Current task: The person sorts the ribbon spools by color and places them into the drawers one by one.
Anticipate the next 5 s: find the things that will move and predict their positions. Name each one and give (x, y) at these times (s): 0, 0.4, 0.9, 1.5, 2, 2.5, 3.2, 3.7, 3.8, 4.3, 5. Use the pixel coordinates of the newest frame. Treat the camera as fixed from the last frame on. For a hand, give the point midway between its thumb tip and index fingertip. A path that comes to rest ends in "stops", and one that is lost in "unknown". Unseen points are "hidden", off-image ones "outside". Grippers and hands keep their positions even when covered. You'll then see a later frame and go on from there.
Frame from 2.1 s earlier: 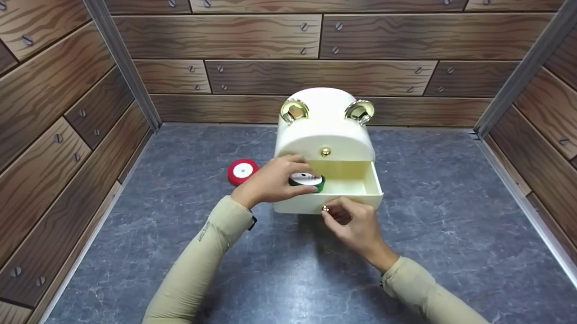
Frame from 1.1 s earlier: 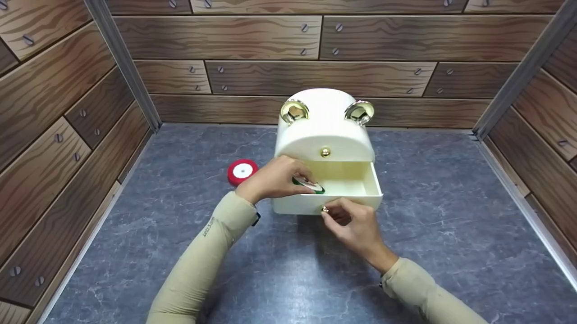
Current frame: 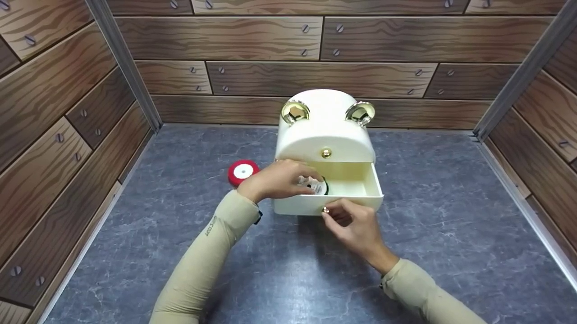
green ribbon spool: (311, 185) (309, 186) (309, 186) (309, 186) (309, 186) (309, 181) (309, 171) (309, 166) (309, 164) hidden hidden
cream rectangular drawer with gold knob: (327, 199) (327, 199) (327, 199) (327, 199) (326, 199) (326, 193) (325, 183) (325, 178) (324, 177) stops
left hand: (326, 192) (326, 182) (310, 136) (308, 129) stops
right hand: (332, 216) (332, 216) (332, 216) (332, 216) (332, 215) (332, 209) (331, 197) (330, 191) (330, 189) (330, 183) (329, 181)

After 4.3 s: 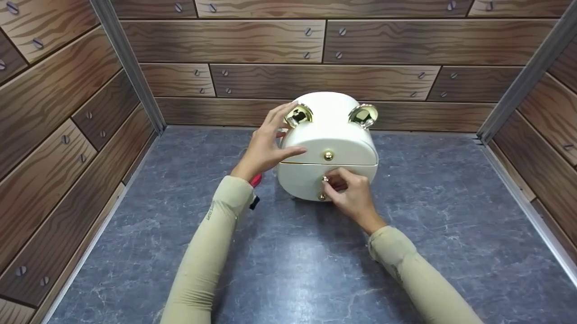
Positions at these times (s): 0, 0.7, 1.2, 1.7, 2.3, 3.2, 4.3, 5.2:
cream curved drawer with gold knob: (321, 193) (321, 193) (321, 193) (321, 193) (321, 193) (322, 193) (324, 200) (325, 210)
left hand: (310, 132) (310, 132) (311, 132) (310, 133) (313, 145) stops
right hand: (332, 185) (331, 183) (332, 182) (335, 187) (333, 202) (327, 200) (327, 213) (330, 232)

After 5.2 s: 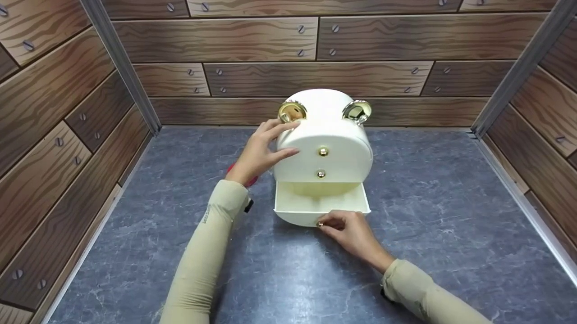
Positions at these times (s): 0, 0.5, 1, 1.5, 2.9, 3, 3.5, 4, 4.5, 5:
red ribbon spool: (251, 182) (251, 182) (251, 182) (251, 182) (244, 176) (243, 177) (247, 175) (251, 183) (261, 191) (270, 193)
left hand: (307, 142) (307, 143) (298, 145) (259, 157) (254, 181) (254, 182) (258, 183) (263, 190) (273, 197) (282, 199)

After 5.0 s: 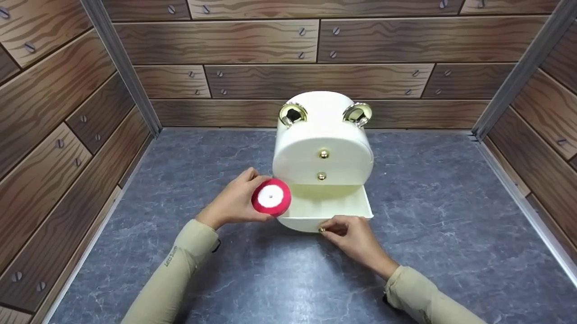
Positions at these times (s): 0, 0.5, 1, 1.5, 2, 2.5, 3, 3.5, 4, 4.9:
red ribbon spool: (270, 196) (275, 198) (286, 200) (320, 210) (320, 210) (320, 210) (320, 210) (321, 205) (320, 195) (319, 189)
cream curved drawer with gold knob: (323, 212) (323, 212) (323, 212) (323, 212) (323, 212) (323, 212) (324, 217) (323, 213) (322, 203) (319, 199)
left hand: (282, 202) (286, 203) (289, 202) (286, 190) (288, 149) (310, 142) stops
right hand: (328, 233) (328, 234) (328, 233) (328, 233) (327, 233) (328, 233) (328, 233) (327, 227) (326, 217) (325, 209)

